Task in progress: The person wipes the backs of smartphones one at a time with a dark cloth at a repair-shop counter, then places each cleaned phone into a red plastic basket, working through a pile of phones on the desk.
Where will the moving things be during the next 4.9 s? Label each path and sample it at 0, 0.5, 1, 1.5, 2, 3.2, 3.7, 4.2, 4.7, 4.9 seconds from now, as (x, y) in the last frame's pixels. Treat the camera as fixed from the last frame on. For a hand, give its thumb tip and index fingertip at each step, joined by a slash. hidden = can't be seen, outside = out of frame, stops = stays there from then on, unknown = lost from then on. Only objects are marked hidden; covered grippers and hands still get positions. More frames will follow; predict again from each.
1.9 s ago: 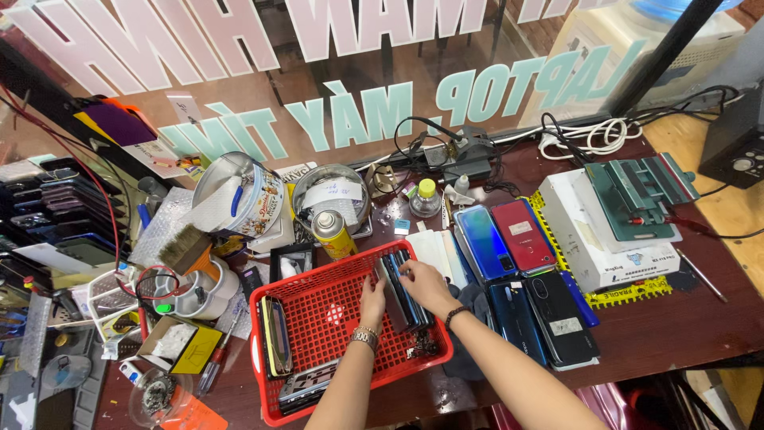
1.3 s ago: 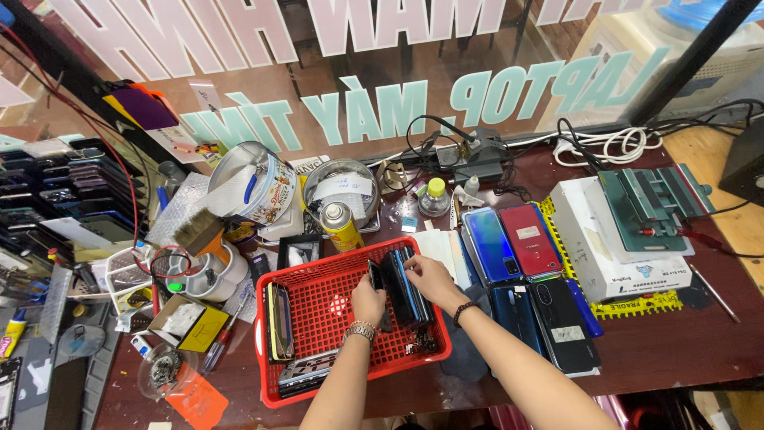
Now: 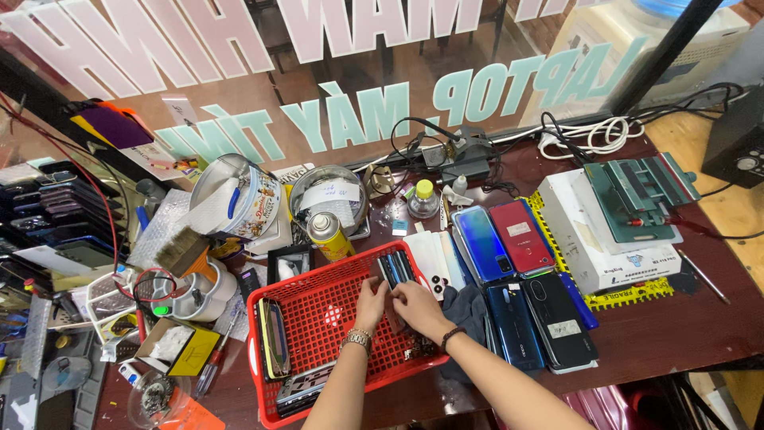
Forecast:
dark brown phone back cover: (389, 301) (376, 293) (376, 293) hidden hidden hidden hidden hidden hidden hidden
red phone back cover: (521, 236) (521, 236) (527, 232) (469, 263) (413, 268) (405, 252) (382, 286) (368, 300) (364, 289) (367, 301)
dark gray cloth: (467, 322) (467, 322) (467, 322) (467, 322) (453, 309) (461, 296) (465, 330) stops
left hand: (386, 280)/(376, 276) (421, 255)/(418, 244) (462, 268)/(461, 263) (447, 270)/(442, 260) (407, 266)/(410, 256) (394, 243)/(393, 228) (383, 276)/(371, 265) (385, 301)/(367, 267) (371, 281)/(343, 259) (374, 276)/(355, 264)
right hand: (394, 300)/(395, 296) (498, 251)/(527, 230) (512, 245)/(526, 232) (470, 244)/(471, 224) (452, 320)/(450, 290) (447, 294)/(458, 270) (397, 290)/(394, 277) (399, 265)/(397, 251) (389, 297)/(392, 285) (385, 319)/(390, 304)

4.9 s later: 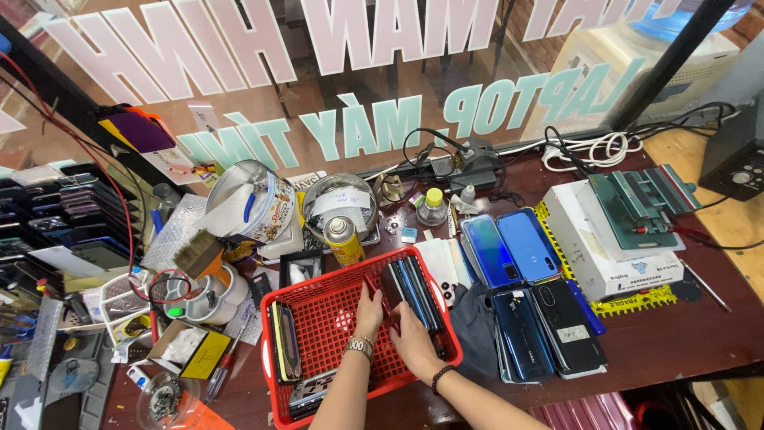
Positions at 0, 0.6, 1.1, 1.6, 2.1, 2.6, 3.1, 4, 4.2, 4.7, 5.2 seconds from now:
red phone back cover: (382, 303) (395, 292) (406, 301) (406, 301) (373, 308) (405, 299) hidden hidden hidden hidden hidden
iridescent blue phone back cover: (491, 251) (491, 251) (491, 251) (486, 241) (461, 237) (449, 232) (441, 244) (418, 256) (443, 275) (455, 293) (445, 283)
dark gray cloth: (474, 328) (474, 328) (474, 328) (474, 328) (474, 328) (474, 328) (474, 328) (442, 276) (454, 265) (449, 239) (477, 248)
left hand: (380, 285)/(360, 273) (394, 282)/(368, 268) (420, 272)/(404, 256) (419, 268)/(406, 256) (385, 331)/(351, 305) (396, 296)/(377, 284) (403, 256)/(403, 249) (392, 242)/(424, 241) (413, 249)/(448, 256) (417, 249)/(458, 264) (387, 250)/(439, 262)
right hand: (391, 327)/(396, 312) (443, 282)/(447, 277) (466, 286)/(487, 253) (468, 263)/(490, 234) (452, 260)/(463, 235) (448, 262)/(458, 238) (447, 284)/(452, 231) (436, 308)/(429, 270) (441, 288)/(440, 254) (440, 256)/(442, 227) (462, 251)/(466, 224)

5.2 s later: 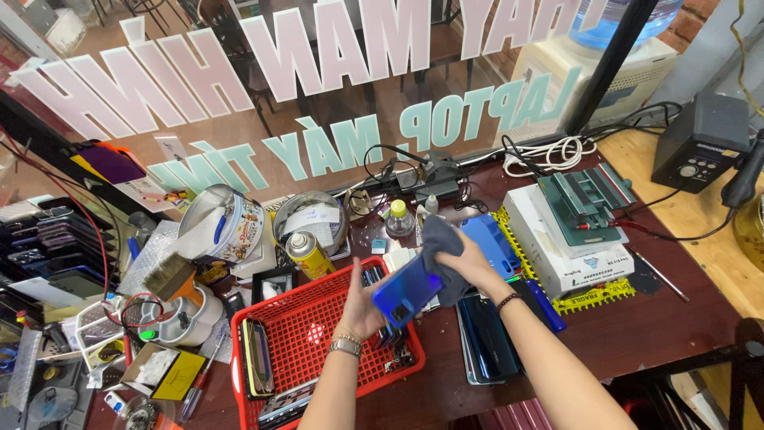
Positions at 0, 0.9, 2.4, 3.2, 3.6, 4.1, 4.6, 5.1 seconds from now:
iridescent blue phone back cover: (407, 289) (400, 269) (376, 319) (370, 307) (361, 302) (361, 302) (361, 302) hidden
light blue phone back cover with handwriting: (452, 254) (452, 254) (452, 254) (452, 254) (444, 255) (420, 263) (407, 272) (389, 276)
dark gray cloth: (444, 254) (431, 236) (441, 331) (441, 331) (441, 331) (441, 331) (441, 331) (433, 336)
left hand: (359, 262)/(412, 270) (377, 267)/(394, 263) (359, 300)/(360, 290) (362, 300)/(361, 300) (393, 277)/(384, 267) (421, 272)/(419, 264) (405, 277)/(408, 270) (389, 288)/(382, 267)
right hand: (434, 259)/(438, 232) (430, 246)/(439, 225) (398, 309)/(392, 288) (382, 300)/(387, 282) (443, 293)/(466, 257) (420, 302)/(445, 259) (431, 282)/(425, 271) (436, 338)/(424, 308)

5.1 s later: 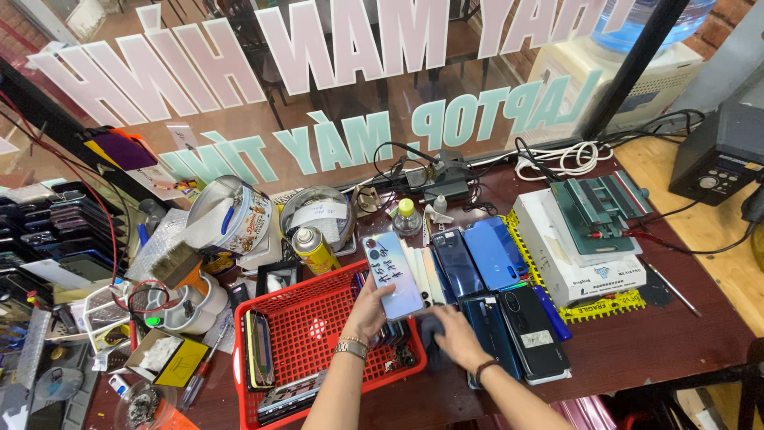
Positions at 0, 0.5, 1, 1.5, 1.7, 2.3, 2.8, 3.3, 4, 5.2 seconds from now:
light blue phone back cover with handwriting: (393, 275) (417, 262) (410, 297) (370, 294) (370, 295) (355, 300) stops
dark navy phone back cover: (457, 263) (457, 263) (457, 263) (457, 263) (457, 263) (457, 263) (457, 263) (457, 263) (446, 259) (414, 278)
dark gray cloth: (434, 338) (405, 295) (423, 287) (432, 308) (437, 315) (437, 315) (437, 315) (437, 315) (437, 315) (449, 256)
left hand: (392, 287)/(386, 265) (385, 260)/(414, 264) (402, 287)/(412, 280) (368, 289)/(365, 279) (366, 289)/(361, 279) (373, 299)/(368, 288) (382, 299)/(368, 285) (403, 271)/(396, 258) (441, 269)/(428, 268) (402, 268)/(413, 261)
right hand: (437, 339)/(426, 308) (411, 296)/(400, 255) (437, 273)/(439, 257) (422, 296)/(431, 262) (389, 304)/(387, 286) (384, 322)/(378, 289) (381, 317)/(378, 301) (469, 292)/(474, 272) (455, 299)/(457, 279) (448, 241)/(451, 226)

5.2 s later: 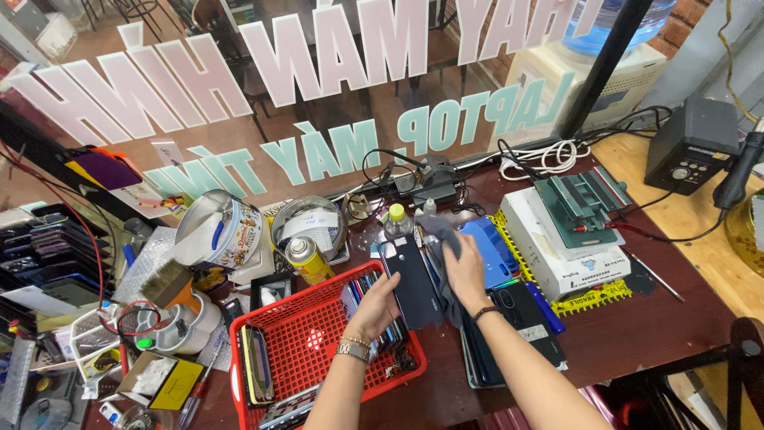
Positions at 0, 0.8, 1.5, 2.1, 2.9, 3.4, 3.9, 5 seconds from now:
dark navy phone back cover: (411, 281) (383, 268) (350, 319) (353, 308) (357, 315) stops
black phone frame in clear plastic wrap: hidden (452, 260) (452, 260) (452, 260) (446, 249) (433, 247) (438, 251) (417, 286)
dark gray cloth: (443, 257) (413, 264) (435, 326) stops
left hand: (397, 272)/(407, 265) (366, 261)/(381, 254) (346, 304)/(335, 289) (364, 300)/(358, 300) (413, 273)/(411, 266) (445, 256)/(432, 253) (412, 260)/(430, 261) (406, 278)/(437, 277)
right hand: (439, 242)/(441, 227) (420, 303)/(417, 275) (366, 325)/(361, 295) (371, 315)/(374, 302) (450, 279)/(453, 260) (441, 275)/(441, 260) (460, 267)/(448, 259) (442, 254)/(438, 239)

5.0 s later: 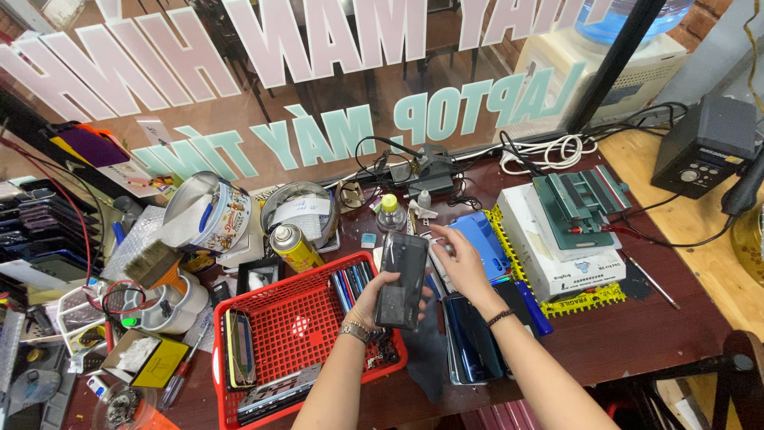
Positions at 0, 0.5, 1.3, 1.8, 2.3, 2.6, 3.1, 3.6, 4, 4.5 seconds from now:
black phone frame in clear plastic wrap: (401, 281) (398, 280) (309, 331) (289, 380) (288, 386) (285, 391) (279, 394) stops
silver phone frame with blue strip: hidden hidden (454, 259) (454, 259) (454, 259) (454, 259) (454, 259) (454, 259) (442, 254) (437, 248)
left hand: (396, 269)/(429, 270) (392, 289)/(394, 284) (265, 323)/(262, 318) (262, 347)/(265, 344) (277, 353)/(269, 339) (277, 356)/(266, 341) (274, 341)/(265, 335) (335, 296)/(331, 291) (415, 283)/(414, 279) (417, 280)/(415, 279)
right hand: (434, 248)/(431, 232) (415, 248)/(409, 234) (342, 325)/(335, 321) (333, 358)/(315, 352) (315, 387)/(311, 356) (310, 388)/(313, 359) (309, 387)/(308, 357) (356, 293)/(358, 290) (445, 281)/(451, 266) (436, 274)/(444, 267)

